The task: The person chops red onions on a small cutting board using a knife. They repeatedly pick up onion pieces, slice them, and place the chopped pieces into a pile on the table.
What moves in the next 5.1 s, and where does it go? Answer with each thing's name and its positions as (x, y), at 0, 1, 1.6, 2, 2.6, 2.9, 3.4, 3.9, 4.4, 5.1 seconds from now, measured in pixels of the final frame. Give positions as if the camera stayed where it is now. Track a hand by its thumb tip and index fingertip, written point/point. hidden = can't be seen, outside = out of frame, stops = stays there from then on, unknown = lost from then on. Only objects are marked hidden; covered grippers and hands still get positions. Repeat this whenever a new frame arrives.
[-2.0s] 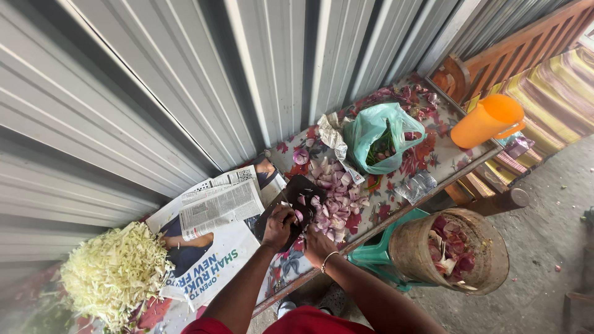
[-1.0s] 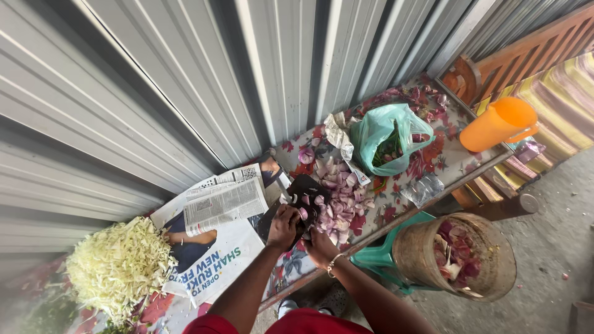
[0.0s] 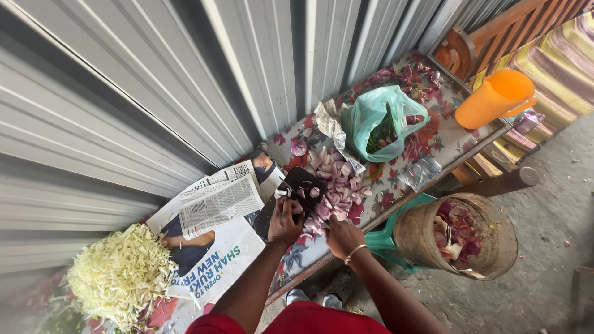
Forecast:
long kitchen knife: (323, 212) (353, 207) (332, 184) (310, 205) (338, 184) (362, 191) (322, 201) (302, 188) (299, 193) (300, 200)
peeled red onion half: hidden hidden hidden hidden hidden (320, 166) (298, 198) (296, 198) (299, 202) (300, 204)
left hand: (302, 214)/(295, 206) (324, 212)/(331, 206) (320, 211)/(322, 197) (301, 209)/(302, 203) (323, 195)/(325, 190) (326, 182)/(326, 175) (292, 201)/(289, 193) (297, 200)/(298, 196) (301, 203)/(300, 197) (295, 205)/(296, 200)
right hand: (325, 229)/(332, 225) (354, 243)/(359, 249) (334, 215)/(339, 219) (330, 229)/(332, 218) (343, 219)/(347, 218) (359, 224)/(364, 228) (334, 228)/(338, 222) (318, 220)/(322, 215) (316, 217)/(325, 204) (312, 233)/(313, 218)

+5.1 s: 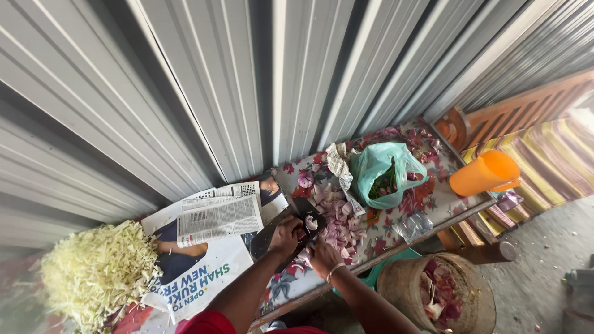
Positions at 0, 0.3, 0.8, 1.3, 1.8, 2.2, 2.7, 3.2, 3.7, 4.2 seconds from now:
long kitchen knife: (301, 223) (300, 217) (299, 217) (297, 217) (293, 223) (302, 219) (300, 222) (305, 220) (299, 215) (351, 209)
left hand: (297, 227)/(299, 222) (296, 226)/(298, 222) (296, 228)/(298, 224) (295, 228)/(298, 225) (298, 226)/(299, 225) (300, 226)/(300, 222) (296, 228)/(299, 222) (298, 226)/(300, 220) (299, 228)/(302, 222) (343, 216)/(341, 205)
right hand: (308, 258)/(310, 243) (306, 244)/(315, 235) (303, 245)/(308, 239) (303, 245)/(309, 240) (304, 252)/(311, 243) (310, 248)/(314, 240) (305, 248)/(311, 239) (311, 247)/(317, 241) (303, 245)/(306, 240) (345, 238)/(347, 243)

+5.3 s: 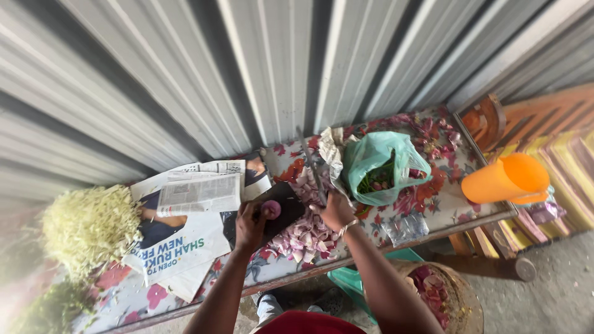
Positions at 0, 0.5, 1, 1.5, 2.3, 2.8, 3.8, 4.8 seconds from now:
long kitchen knife: (311, 167) (276, 216) (279, 210) (269, 207) (271, 209) (270, 217) (274, 211) (290, 223)
left hand: (266, 210)/(261, 204) (264, 211)/(264, 207) (267, 217)/(268, 213) (263, 215)/(264, 212) (259, 216)/(262, 211) (259, 218)/(261, 213) (262, 221)/(263, 218) (280, 225)/(284, 220)
right hand: (311, 206)/(327, 199) (284, 240)/(290, 236) (280, 237)/(291, 235) (279, 233)/(282, 228) (279, 238)/(285, 230) (275, 245)/(281, 235) (275, 241)/(286, 241) (285, 254)/(296, 251)

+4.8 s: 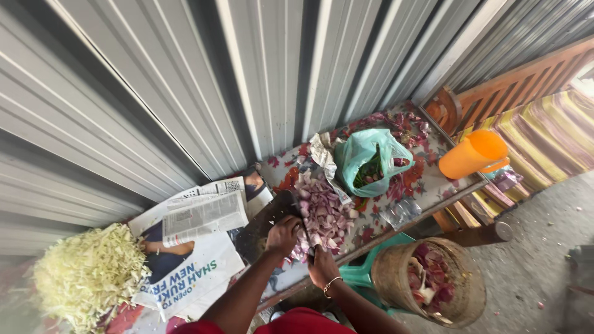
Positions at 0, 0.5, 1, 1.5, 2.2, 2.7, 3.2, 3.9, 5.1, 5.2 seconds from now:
long kitchen knife: (303, 225) (340, 224) (294, 222) (284, 220) (283, 217) (282, 218) (292, 221) (285, 221) (324, 199) (327, 215)
small peeled red onion: hidden (303, 185) (285, 225) (279, 226) (282, 217) (281, 221) (282, 225) (284, 225) (290, 213) (297, 207)
left hand: (297, 227)/(299, 222) (309, 192)/(305, 184) (287, 222)/(285, 220) (279, 226)/(282, 221) (277, 224)/(278, 219) (276, 224)/(278, 219) (282, 225)/(281, 220) (278, 226)/(280, 222) (294, 216)/(292, 211) (298, 206)/(295, 199)
right hand: (306, 255)/(315, 249) (333, 259)/(335, 263) (300, 247)/(308, 238) (293, 246)/(295, 238) (288, 243)/(296, 237) (286, 247)/(292, 240) (292, 239)/(303, 235) (288, 247)/(294, 242) (321, 233)/(329, 231) (319, 243)/(329, 235)

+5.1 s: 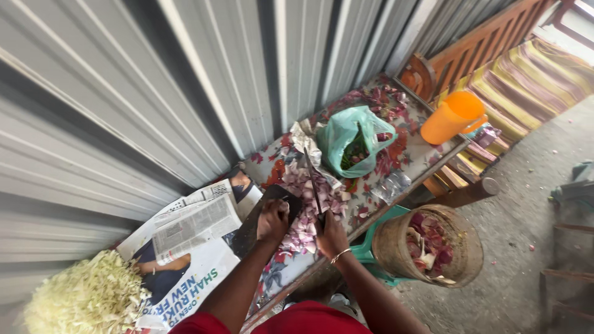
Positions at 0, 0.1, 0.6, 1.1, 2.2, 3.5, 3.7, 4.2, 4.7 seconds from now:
long kitchen knife: (314, 188) (319, 203) (370, 218) (385, 223) (437, 238) (445, 164) (467, 129) (433, 142) (428, 140)
whole dark red onion: hidden hidden hidden hidden hidden (405, 158) (431, 166) (411, 173) (430, 176)
left hand: (286, 209)/(284, 205) (289, 199)/(285, 193) (318, 208)/(316, 177) (299, 168)/(298, 159) (355, 128)/(362, 118) (402, 140)/(408, 150) (427, 146)/(434, 152) (404, 156)/(410, 157) (421, 163)/(439, 170)
right hand: (316, 222)/(324, 219) (316, 232)/(324, 223) (367, 252)/(372, 256) (391, 254)/(397, 253) (427, 262)/(436, 257) (441, 202)/(434, 203) (465, 167)/(452, 176) (435, 185)/(425, 201) (441, 172)/(428, 181)

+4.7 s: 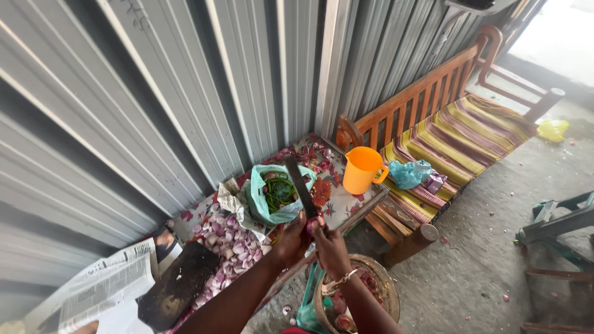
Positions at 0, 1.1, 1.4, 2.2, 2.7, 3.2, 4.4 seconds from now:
long kitchen knife: (303, 192) (278, 183) (260, 196) (280, 242) (253, 205) (216, 182) (322, 199)
whole dark red onion: (312, 225) (270, 217) (270, 230) (251, 223) (223, 228) (205, 232) (283, 237)
left hand: (302, 214)/(321, 219) (241, 206)/(269, 206) (251, 215)/(265, 219) (239, 220)/(245, 213) (222, 234)/(215, 223) (207, 241)/(200, 228) (277, 237)/(281, 225)
right hand: (314, 222)/(309, 230) (282, 226)/(281, 236) (273, 240)/(270, 252) (291, 269)/(292, 265) (242, 253)/(250, 246) (211, 234)/(214, 227) (290, 238)/(297, 233)

